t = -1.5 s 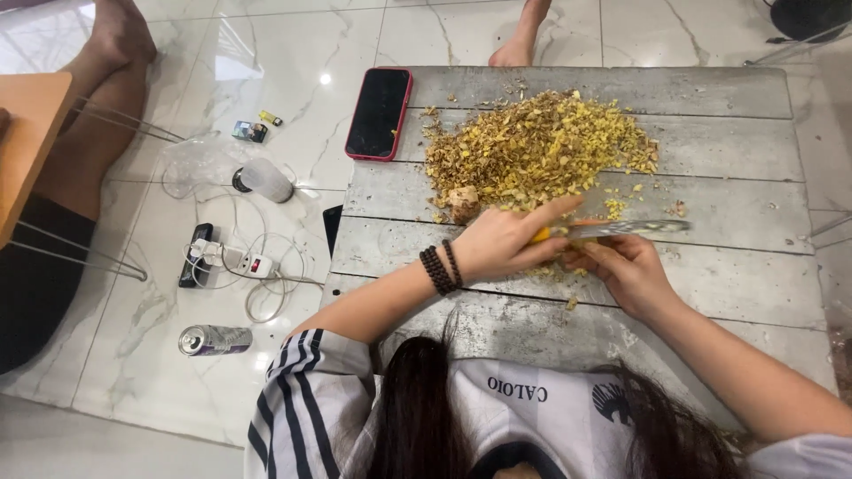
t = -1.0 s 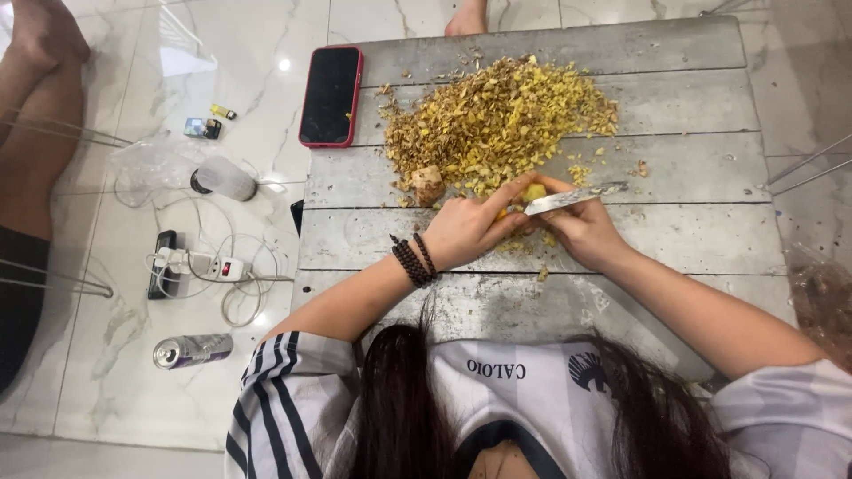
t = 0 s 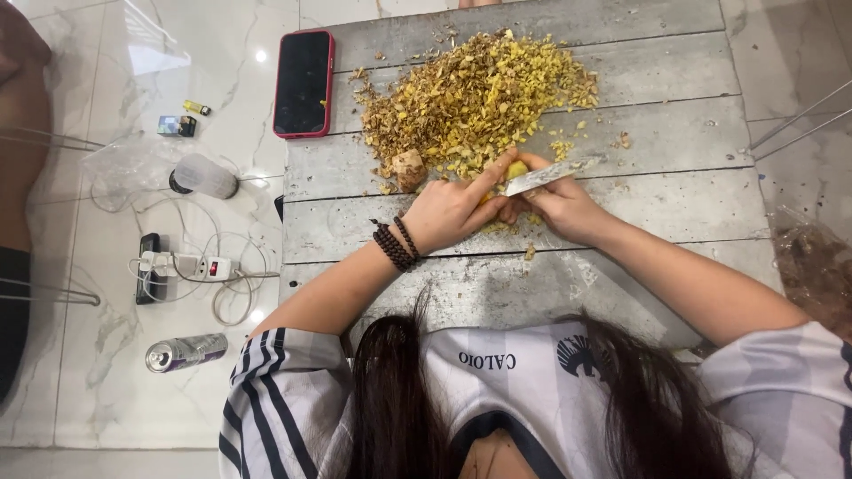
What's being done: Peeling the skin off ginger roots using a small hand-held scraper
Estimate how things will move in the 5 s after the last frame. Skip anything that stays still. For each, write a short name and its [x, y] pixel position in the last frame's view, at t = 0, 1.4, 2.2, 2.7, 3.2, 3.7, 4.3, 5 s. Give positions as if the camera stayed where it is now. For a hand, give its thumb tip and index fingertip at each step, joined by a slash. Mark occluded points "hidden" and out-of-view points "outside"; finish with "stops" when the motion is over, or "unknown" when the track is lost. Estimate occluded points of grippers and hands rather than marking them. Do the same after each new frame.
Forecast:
knife with yellow-orange handle: [537, 178] [532, 181] [532, 174] [529, 145] [532, 166] [539, 166] [530, 153] [521, 141]
small peeled yellow ginger piece: [516, 172] [510, 175] [512, 172] [512, 172] [512, 164] [522, 188] [526, 188] [516, 169]
left hand: [504, 199]/[513, 153] [501, 204]/[513, 156] [500, 194]/[513, 154] [494, 179]/[506, 146] [501, 197]/[508, 144] [502, 199]/[509, 147] [489, 190]/[498, 142] [482, 182]/[487, 140]

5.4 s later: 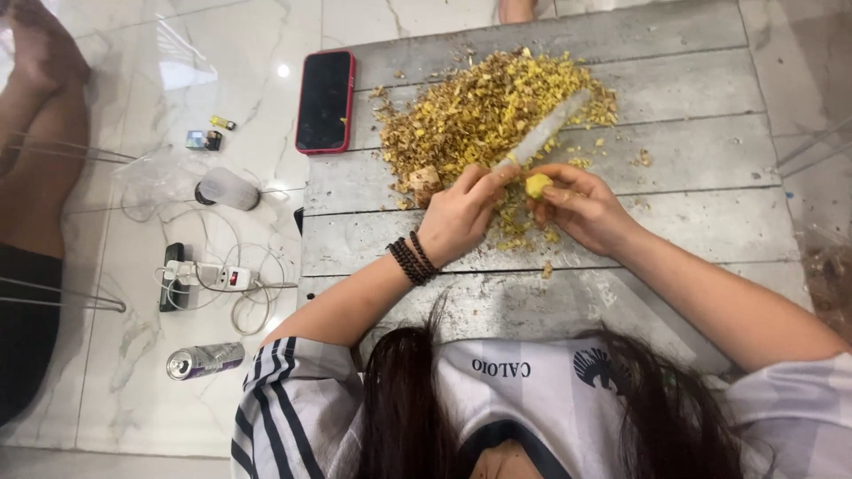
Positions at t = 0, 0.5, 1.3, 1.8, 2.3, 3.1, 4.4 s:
knife with yellow-orange handle: [535, 140] [542, 144] [544, 147] [559, 164] [567, 173] [533, 164] [551, 193]
small peeled yellow ginger piece: [538, 185] [535, 191] [545, 194] [538, 188] [525, 197] [525, 195] [530, 181]
left hand: [498, 193]/[515, 167] [499, 190]/[513, 153] [501, 191]/[517, 158] [501, 199]/[516, 158] [503, 199]/[525, 166] [498, 194]/[498, 153] [514, 213]/[519, 159]
right hand: [549, 188]/[533, 171] [544, 196]/[529, 180] [548, 205]/[541, 176] [521, 198]/[543, 179] [521, 209]/[534, 191] [526, 203]/[534, 191] [545, 193]/[526, 168]

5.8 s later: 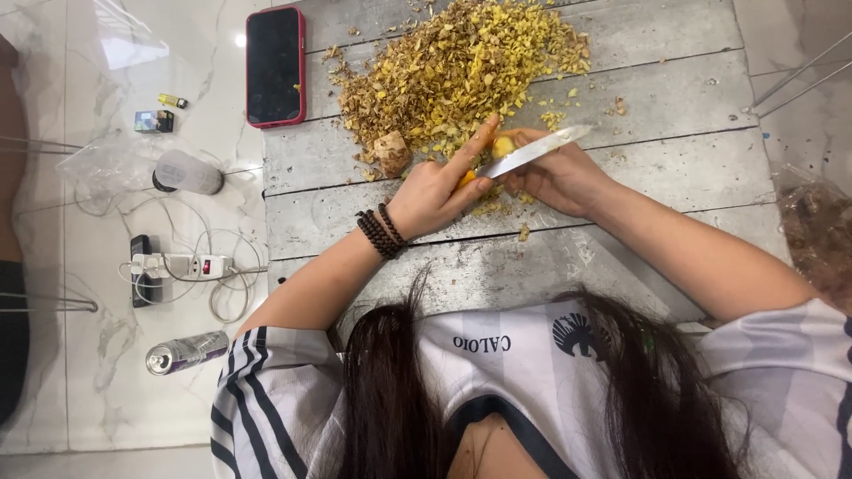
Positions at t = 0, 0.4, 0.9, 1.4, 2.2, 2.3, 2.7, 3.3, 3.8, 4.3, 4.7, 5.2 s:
knife with yellow-orange handle: [522, 156] [522, 152] [522, 146] [520, 136] [523, 155] [523, 158] [522, 136] [527, 142] [520, 148] [523, 129] [504, 131] [525, 154]
left hand: [488, 180]/[495, 121] [486, 178]/[497, 132] [487, 172]/[501, 129] [488, 170]/[502, 132] [487, 179]/[500, 132] [488, 180]/[501, 134] [484, 169]/[492, 133] [492, 172]/[504, 134] [485, 176]/[496, 130] [491, 164]/[503, 126] [480, 162]/[505, 144] [492, 181]/[497, 123]
right hand: [521, 141]/[498, 143] [520, 161]/[494, 137] [517, 159]/[494, 138] [516, 159]/[500, 156] [519, 163]/[492, 143] [518, 163]/[491, 141] [514, 158]/[495, 152] [515, 163]/[499, 159] [514, 163]/[502, 141] [515, 155]/[505, 137] [521, 147]/[505, 132] [518, 158]/[495, 144]

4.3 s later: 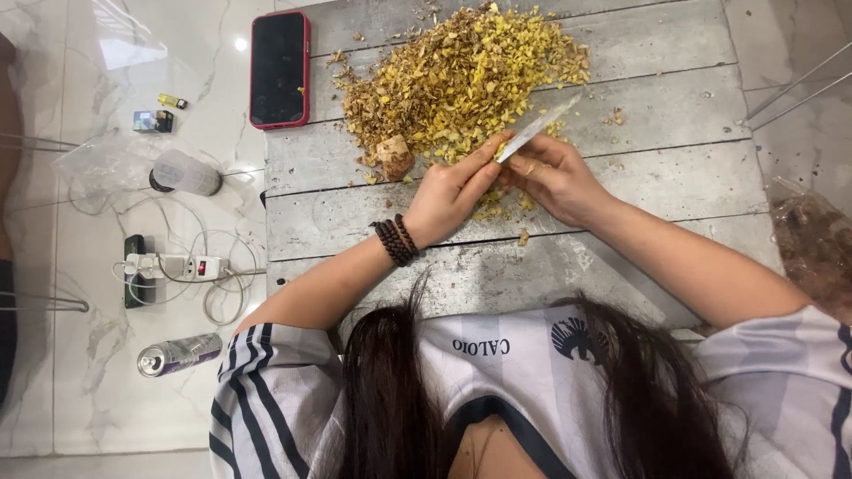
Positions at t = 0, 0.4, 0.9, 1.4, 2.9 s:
knife with yellow-orange handle: [526, 134] [508, 136] [527, 159] [521, 168] [519, 151]
small peeled yellow ginger piece: [503, 150] [512, 150] [507, 158] [506, 168] [752, 102]
left hand: [495, 168]/[507, 131] [484, 166]/[509, 149] [494, 185]/[500, 129] [487, 189]/[502, 151] [489, 181]/[478, 125]
right hand: [516, 161]/[507, 143] [523, 153]/[507, 138] [519, 164]/[497, 149] [521, 163]/[504, 155] [764, 121]/[722, 89]

